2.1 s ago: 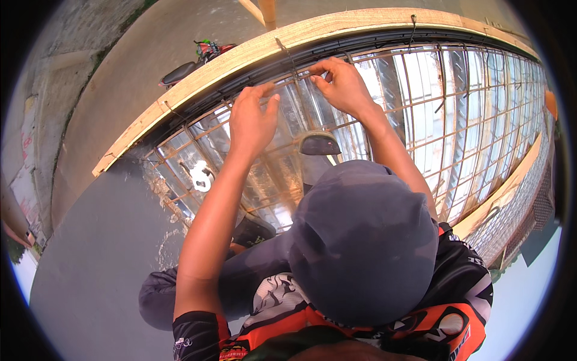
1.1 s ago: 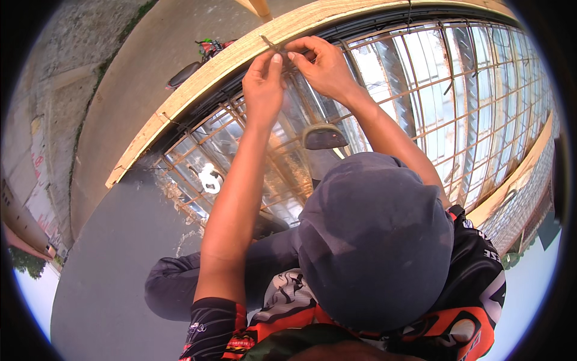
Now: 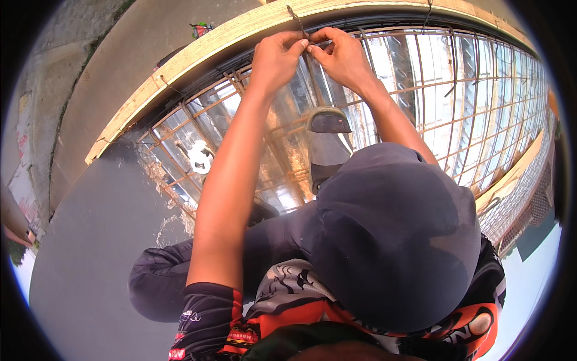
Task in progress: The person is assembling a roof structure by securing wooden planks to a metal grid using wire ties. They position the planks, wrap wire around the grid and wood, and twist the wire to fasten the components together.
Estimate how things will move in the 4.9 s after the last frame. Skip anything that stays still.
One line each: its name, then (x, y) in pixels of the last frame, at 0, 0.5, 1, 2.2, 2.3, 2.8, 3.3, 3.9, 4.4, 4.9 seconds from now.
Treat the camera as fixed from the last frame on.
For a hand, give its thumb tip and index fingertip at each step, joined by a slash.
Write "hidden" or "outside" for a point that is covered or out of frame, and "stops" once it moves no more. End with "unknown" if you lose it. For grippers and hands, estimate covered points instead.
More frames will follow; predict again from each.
left hand: (304, 40)/(301, 36) (307, 40)/(300, 38) (304, 49)/(304, 50) (301, 34)/(297, 27) (300, 33)/(294, 27) (305, 44)/(313, 36) (297, 29)/(302, 28) (312, 38)/(321, 42) (296, 32)/(302, 34) (304, 30)/(311, 29)
right hand: (310, 47)/(314, 38) (313, 41)/(315, 32) (306, 36)/(312, 34) (327, 30)/(330, 23) (329, 33)/(330, 25) (313, 31)/(312, 25) (310, 31)/(306, 24) (299, 33)/(306, 32) (312, 31)/(307, 25) (320, 41)/(308, 25)

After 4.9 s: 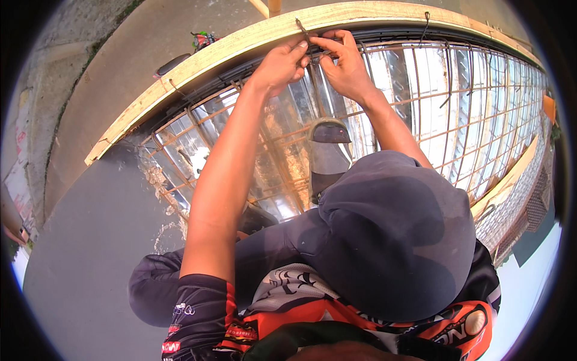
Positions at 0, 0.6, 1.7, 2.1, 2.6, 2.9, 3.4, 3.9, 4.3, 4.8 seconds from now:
thin metal tie wire: (305, 33) (303, 33) (302, 32) (297, 26) (310, 58) (310, 60) (311, 64) (308, 59) (298, 38) (299, 42)
left hand: (307, 44)/(313, 42) (319, 54)/(323, 58) (309, 45)/(310, 56) outside/(269, 3) (324, 125)/(311, 132) (350, 132)/(339, 129) (301, 89)/(294, 85) (306, 63)/(296, 62) (317, 59)/(304, 55) (317, 66)/(305, 57)
right hand: (323, 54)/(312, 38) (310, 43)/(313, 41) (311, 35)/(303, 31) (332, 19)/(324, 14) (317, 72)/(319, 80) (330, 74)/(323, 69) (336, 74)/(334, 71) (334, 62)/(341, 65) (329, 66)/(340, 61) (328, 60)/(332, 53)

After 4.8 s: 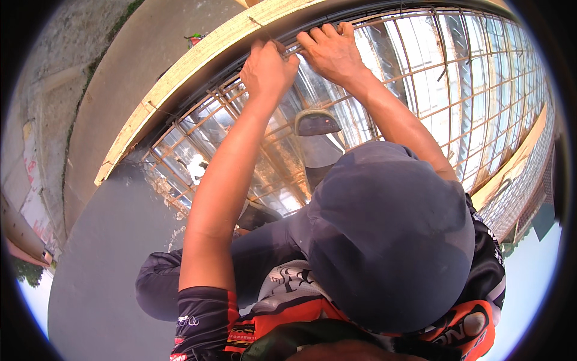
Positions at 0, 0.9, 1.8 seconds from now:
thin metal tie wire: (270, 36) (270, 36) (278, 52)
left hand: (293, 57)/(280, 50) (296, 57)/(280, 50) (288, 80)/(285, 74)
right hand: (304, 49)/(307, 41) (304, 36)/(305, 26) (307, 65)/(304, 60)

